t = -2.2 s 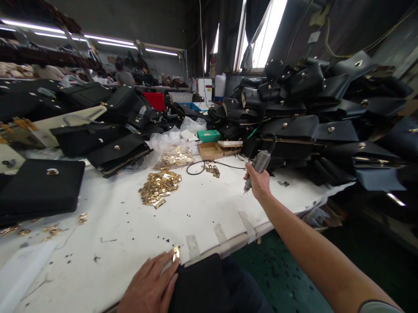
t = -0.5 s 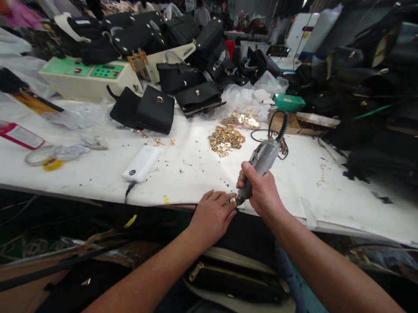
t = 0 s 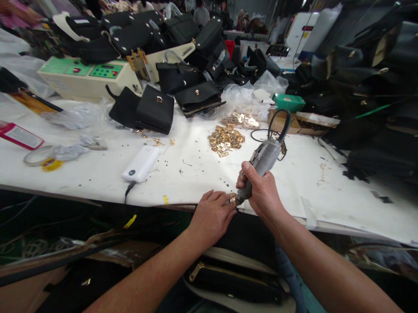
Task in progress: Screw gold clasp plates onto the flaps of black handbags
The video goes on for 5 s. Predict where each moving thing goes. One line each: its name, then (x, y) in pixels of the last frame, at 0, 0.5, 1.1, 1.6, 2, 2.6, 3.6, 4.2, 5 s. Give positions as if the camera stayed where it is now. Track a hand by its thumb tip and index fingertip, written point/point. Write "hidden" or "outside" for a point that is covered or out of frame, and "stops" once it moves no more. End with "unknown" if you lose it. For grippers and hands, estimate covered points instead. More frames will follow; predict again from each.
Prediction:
grey electric screwdriver: (260, 168) (264, 165) (254, 161) (250, 163) (249, 163) (256, 164) (261, 173) (262, 173) (264, 168)
right hand: (243, 164)/(243, 174) (247, 160)/(247, 170) (235, 161)/(236, 168) (228, 167)/(233, 179) (229, 169)/(234, 179) (231, 169)/(236, 175) (241, 171)/(244, 182) (241, 172)/(244, 182) (243, 166)/(244, 177)

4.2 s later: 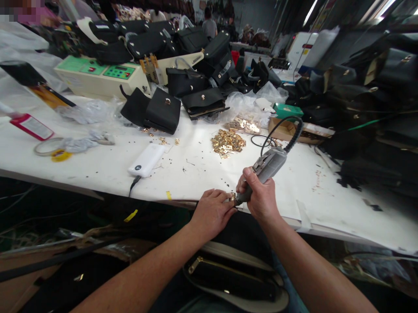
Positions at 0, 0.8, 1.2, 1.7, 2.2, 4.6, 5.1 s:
grey electric screwdriver: (262, 172) (264, 168) (261, 169) (256, 172) (244, 172) (266, 180) (266, 180)
right hand: (244, 170)/(245, 180) (245, 165)/(245, 176) (242, 168)/(243, 178) (234, 174)/(239, 184) (225, 178)/(234, 187) unknown

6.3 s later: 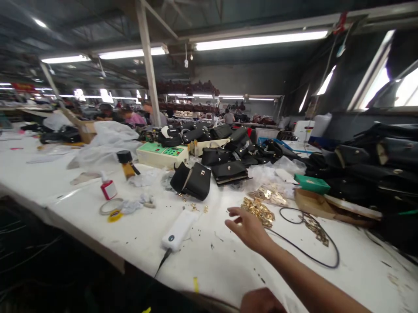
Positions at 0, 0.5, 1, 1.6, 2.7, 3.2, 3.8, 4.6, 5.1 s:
black handbag with flap: (192, 181) (192, 178) (235, 213) outside outside outside outside outside outside
right hand: (228, 220)/(227, 211) (190, 187)/(189, 187) (247, 225)/(252, 234) outside outside outside (290, 236)/(282, 231) (267, 221)/(265, 221) (268, 222)/(265, 221)

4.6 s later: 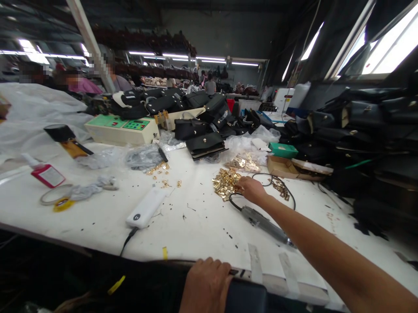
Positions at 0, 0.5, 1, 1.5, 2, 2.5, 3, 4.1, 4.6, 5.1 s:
black handbag with flap: (236, 296) (227, 285) (223, 284) (224, 296) (226, 311) (221, 310) outside outside outside outside
gold clasp plate: hidden hidden (235, 185) (232, 217) (209, 235) (217, 238) (225, 241) stops
left hand: (223, 273)/(228, 276) (224, 255)/(230, 249) (219, 246)/(224, 238) (219, 250)/(223, 242) (220, 256)/(224, 254) (219, 254)/(222, 257) (220, 249)/(222, 245) (221, 245)/(223, 244) stops
right hand: (237, 189)/(236, 189) (238, 189)/(235, 189) (238, 189)/(234, 187) (235, 220)/(232, 211) (217, 233)/(211, 227) (209, 232)/(210, 237) (228, 245)/(225, 234) (226, 243)/(221, 241) stops

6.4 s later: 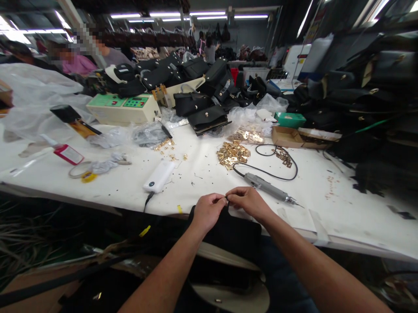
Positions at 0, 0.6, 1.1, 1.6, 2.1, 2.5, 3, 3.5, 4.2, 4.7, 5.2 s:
black handbag with flap: (228, 254) (230, 257) (231, 254) (232, 252) (231, 244) (231, 238) (229, 246) (230, 247) hidden hidden (234, 222)
left hand: (225, 199)/(227, 203) (225, 214)/(229, 211) (226, 212)/(229, 211) (227, 211)/(230, 210) (225, 214)/(231, 209) (228, 218)/(233, 209) (228, 221)/(233, 211) (228, 221)/(233, 212) unknown
right hand: (230, 199)/(225, 199) (232, 196)/(229, 198) (231, 197)/(227, 198) (234, 204)/(228, 197) (234, 203)/(228, 197) (233, 204)/(229, 197) (230, 203)/(229, 198) (234, 201)/(228, 197) (293, 179)/(290, 182) (288, 163)/(288, 161) (290, 163)/(291, 161)

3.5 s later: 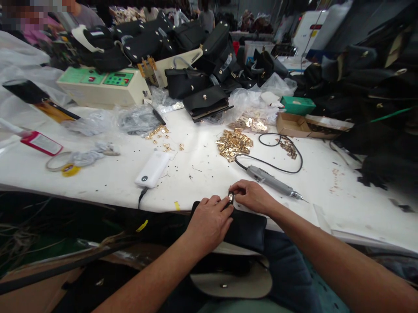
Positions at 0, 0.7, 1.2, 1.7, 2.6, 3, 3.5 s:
black handbag with flap: (232, 248) hidden hidden (236, 219) (229, 248) (229, 248) (230, 242)
small gold backing plate: hidden hidden hidden (295, 152) (230, 195) stops
right hand: (236, 197)/(229, 193) (299, 174)/(295, 177) (292, 155)/(292, 153) (295, 156)/(295, 153) (232, 194)/(230, 194) (232, 194)/(230, 195) (234, 194)/(233, 196)

